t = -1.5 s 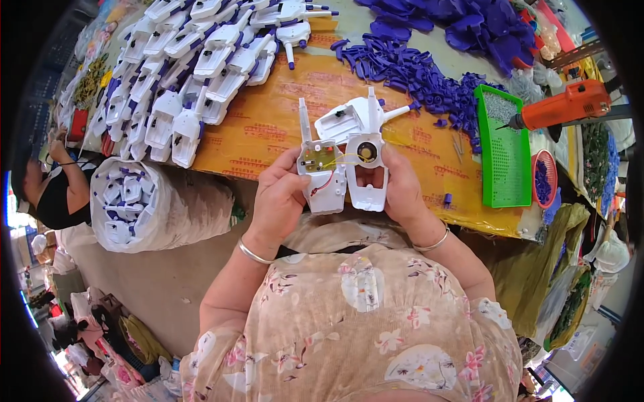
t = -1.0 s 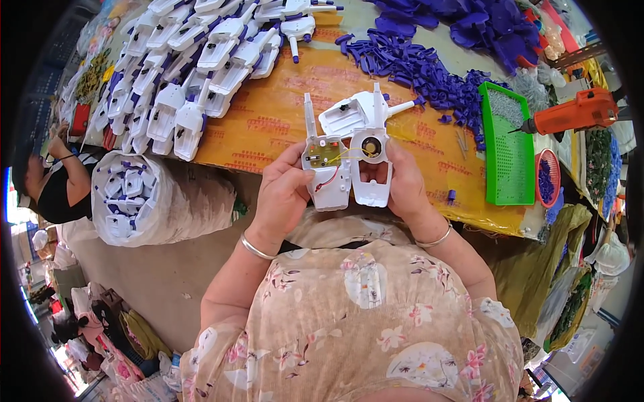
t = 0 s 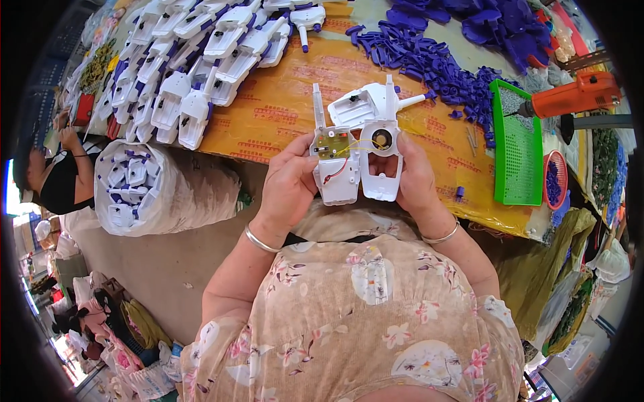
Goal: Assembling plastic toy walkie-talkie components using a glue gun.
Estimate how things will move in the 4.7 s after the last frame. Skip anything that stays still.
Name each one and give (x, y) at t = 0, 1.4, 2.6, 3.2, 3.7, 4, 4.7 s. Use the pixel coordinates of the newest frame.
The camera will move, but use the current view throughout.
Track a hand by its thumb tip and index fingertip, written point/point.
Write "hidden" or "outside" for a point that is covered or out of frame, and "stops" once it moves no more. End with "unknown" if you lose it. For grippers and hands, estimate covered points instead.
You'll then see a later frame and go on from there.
white walkie-talkie half with circuit board: (335, 163) (303, 145) (96, 100) (94, 111) hidden hidden hidden
white walkie-talkie half with speaker: (381, 155) (322, 124) (99, 97) (84, 111) hidden hidden hidden
closed white toy walkie-talkie: (360, 106) (360, 106) (360, 106) (360, 106) (360, 106) (360, 106) (379, 119)
left hand: (314, 159)/(331, 133) (278, 148)/(288, 120) (91, 102)/(93, 106) (68, 147)/(72, 147) (215, 159)/(221, 153) (327, 150)/(320, 128) (383, 139)/(371, 95)
right hand: (402, 133)/(369, 135) (363, 118)/(340, 114) (405, 161)/(406, 155) (393, 166)/(396, 158) (430, 176)/(429, 164) (467, 201)/(467, 194) (488, 203)/(491, 191)

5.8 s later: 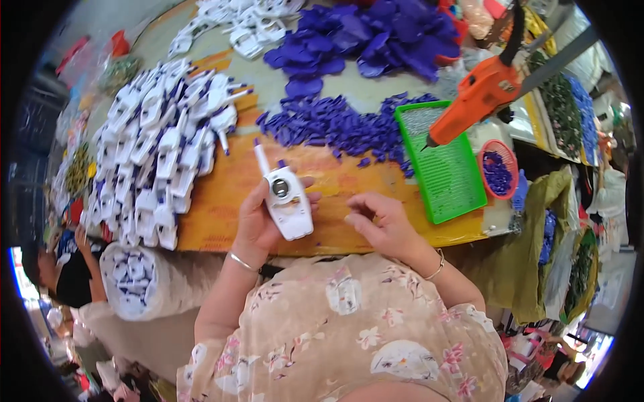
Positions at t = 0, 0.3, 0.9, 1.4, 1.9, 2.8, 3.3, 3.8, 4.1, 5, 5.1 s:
closed white toy walkie-talkie: (288, 202) (304, 172) (298, 160) (315, 180) (314, 189) (308, 185) (299, 206) (297, 215) (302, 220) (330, 192) (328, 193)
purple oval faceplate: hidden hidden hidden (327, 170) (331, 181) (310, 193) (300, 213) (303, 221) (306, 226) (337, 195) (333, 196)
left hand: (264, 181)/(292, 167) (290, 145)/(314, 146) (263, 133)/(301, 127) (290, 151)/(311, 144) (295, 170)/(313, 155) (305, 199)/(306, 161) (299, 229)/(291, 183) (308, 239)/(293, 196) (315, 238)/(306, 204) (328, 222)/(321, 208) (326, 222)/(317, 211)
right hand: (354, 216)/(355, 204) (357, 169)/(361, 158) (382, 77)/(382, 74) (332, 149)/(324, 142) (326, 202)/(332, 160) (325, 206)/(327, 181) (324, 225)/(324, 200) (322, 228)/(322, 204) (313, 235)/(315, 200) (349, 179)/(343, 165) (345, 189)/(343, 167)

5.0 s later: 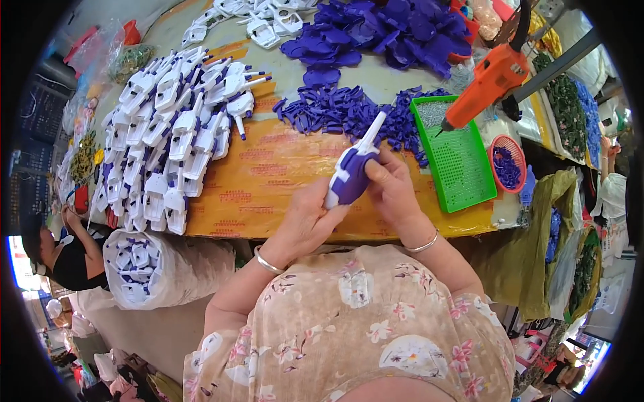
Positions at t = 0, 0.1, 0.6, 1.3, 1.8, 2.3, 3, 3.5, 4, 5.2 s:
closed white toy walkie-talkie: (348, 176) (347, 176) (335, 175) (341, 173) (333, 166) (322, 167) (112, 121) (121, 105) (116, 109) hidden
purple oval faceplate: (354, 179) (351, 180) (336, 180) (347, 174) (339, 165) (328, 166) (113, 116) (122, 107) (118, 110) hidden
left hand: (345, 206)/(339, 192) (344, 206)/(334, 195) (329, 201)/(324, 185) (333, 197)/(334, 180) (330, 195)/(328, 177) (319, 193)/(321, 172) (124, 143)/(113, 130) (116, 123)/(115, 104) (108, 134)/(102, 118) (182, 207)/(170, 178)
right hand: (368, 163)/(361, 150) (364, 173)/(361, 152) (348, 183)/(352, 157) (358, 176)/(356, 158) (346, 171)/(339, 149) (334, 171)/(331, 150) (337, 179)/(334, 175) (339, 187)/(337, 185) (339, 184)/(336, 181) (333, 180)/(331, 176)

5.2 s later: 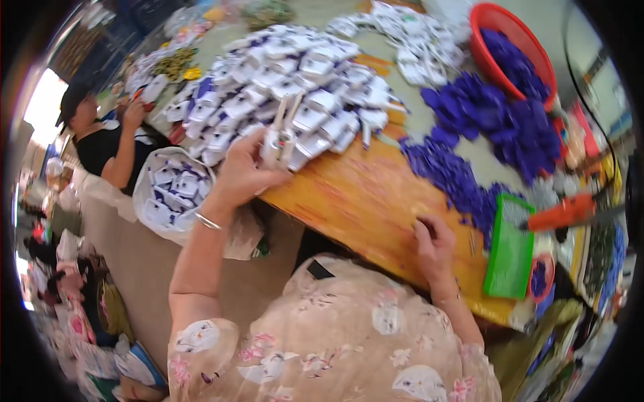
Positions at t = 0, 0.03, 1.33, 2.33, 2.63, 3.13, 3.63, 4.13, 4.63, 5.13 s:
white walkie-talkie half with circuit board: (285, 149) (306, 166) (441, 266) (443, 245) stops
white walkie-talkie half with speaker: (272, 148) (291, 164) (392, 239) (387, 218) (388, 228) (420, 224) stops
orange electric screwdriver: (562, 213) (562, 213) (562, 213) (555, 221) (556, 238) (568, 267) (554, 279) (538, 226) (515, 236) (507, 231)
left hand: (285, 173)/(285, 140) (304, 187)/(306, 154) (396, 235)/(416, 224) (396, 229)/(399, 213) (383, 219)/(384, 207) (467, 237)/(479, 221) (527, 263)/(556, 260) (409, 249)/(423, 222) (416, 274)/(434, 247) (418, 275)/(435, 246)
right hand: (419, 224)/(419, 219) (414, 230)/(415, 221) (438, 273)/(444, 249) (540, 233)/(563, 206) (531, 239)/(535, 221) (566, 272)/(531, 259) (558, 280)/(518, 269) (544, 243)/(524, 196) (484, 249)/(504, 226) (478, 244)/(494, 223)

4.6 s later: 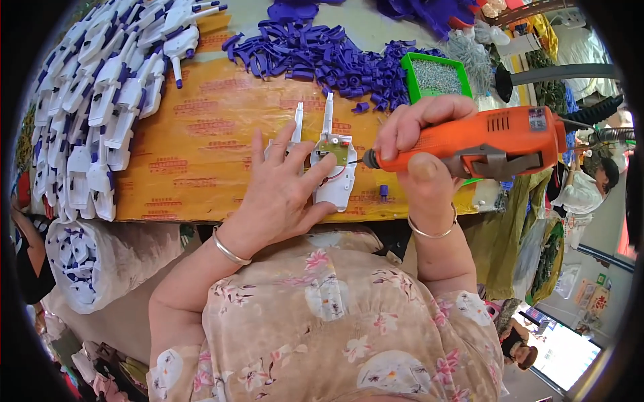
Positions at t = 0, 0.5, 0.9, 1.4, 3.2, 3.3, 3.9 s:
orange electric screwdriver: (471, 143) (457, 139) (449, 139) (467, 140) (442, 106) (441, 106) (439, 95)
right hand: (406, 166)/(431, 110) (390, 160)/(412, 109) (379, 156)/(407, 111) (402, 174)/(424, 109) (355, 118)/(377, 101) (352, 118)/(374, 100) (349, 103)/(380, 80)

